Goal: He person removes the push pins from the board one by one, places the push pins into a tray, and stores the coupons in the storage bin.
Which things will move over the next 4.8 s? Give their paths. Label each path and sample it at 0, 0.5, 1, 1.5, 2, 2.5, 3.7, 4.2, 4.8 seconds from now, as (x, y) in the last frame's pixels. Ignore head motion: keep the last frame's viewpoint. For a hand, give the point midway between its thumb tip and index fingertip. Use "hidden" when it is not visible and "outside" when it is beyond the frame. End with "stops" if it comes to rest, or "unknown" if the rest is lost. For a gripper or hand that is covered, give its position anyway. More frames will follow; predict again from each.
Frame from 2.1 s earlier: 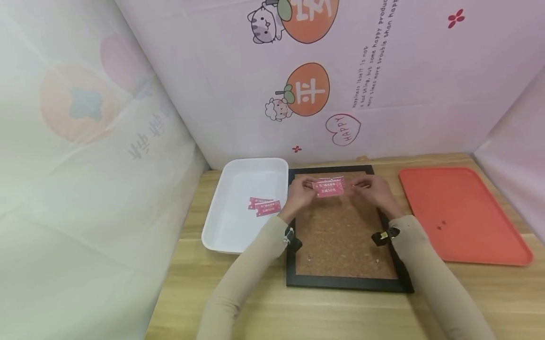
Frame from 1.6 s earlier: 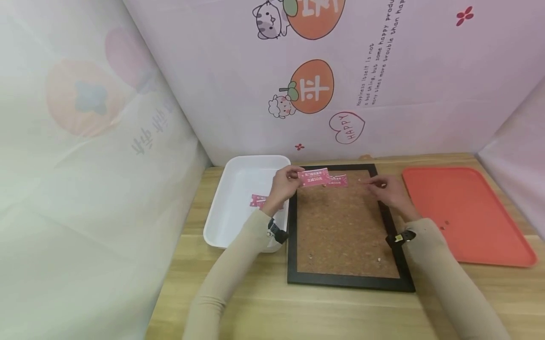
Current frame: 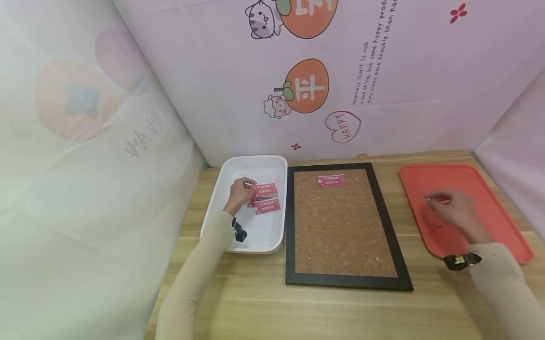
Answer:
pink coupon: (265, 191) (268, 199) (271, 206) stops
small metal push pin: (428, 199) (441, 209) (445, 219) (445, 219) (444, 220) (447, 217) stops
left hand: (261, 188) (266, 196) (268, 205) (269, 207) (269, 207) (266, 202) (283, 174) (299, 172) (315, 173)
right hand: (431, 198) (445, 207) (451, 212) (452, 215) (452, 215) (453, 211) (421, 184) (392, 177) (369, 178)

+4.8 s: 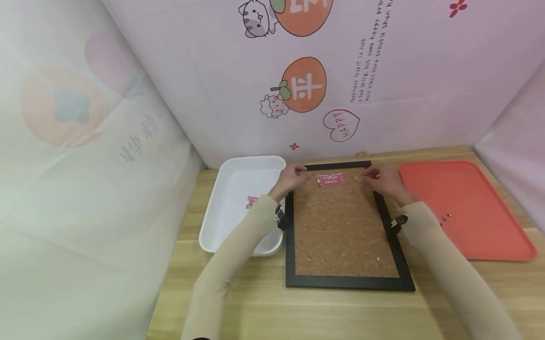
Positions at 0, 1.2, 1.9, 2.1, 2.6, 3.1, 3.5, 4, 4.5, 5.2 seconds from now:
left hand: (314, 173) (323, 177) stops
right hand: (368, 177) (340, 177) stops

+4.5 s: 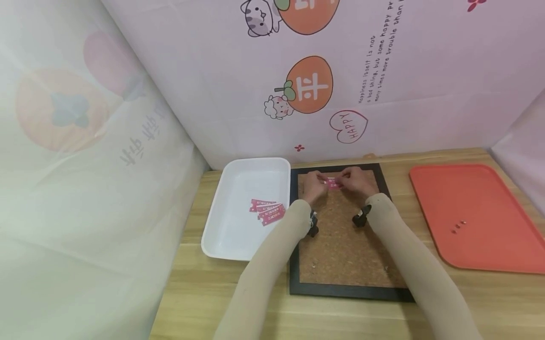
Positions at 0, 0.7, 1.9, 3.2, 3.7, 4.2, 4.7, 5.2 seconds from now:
pink coupon: (332, 183) (332, 184) (320, 181) (276, 196) (272, 205) (271, 213) stops
small metal push pin: hidden (338, 179) (357, 179) (400, 196) (425, 204) (441, 208) (451, 212) (459, 218)
left hand: (332, 183) (331, 182) (317, 179) (269, 194) (268, 203) (267, 210) (267, 215) (267, 218)
right hand: (343, 179) (344, 179) (363, 179) (406, 197) (429, 202) (444, 209) (453, 213) (463, 217)

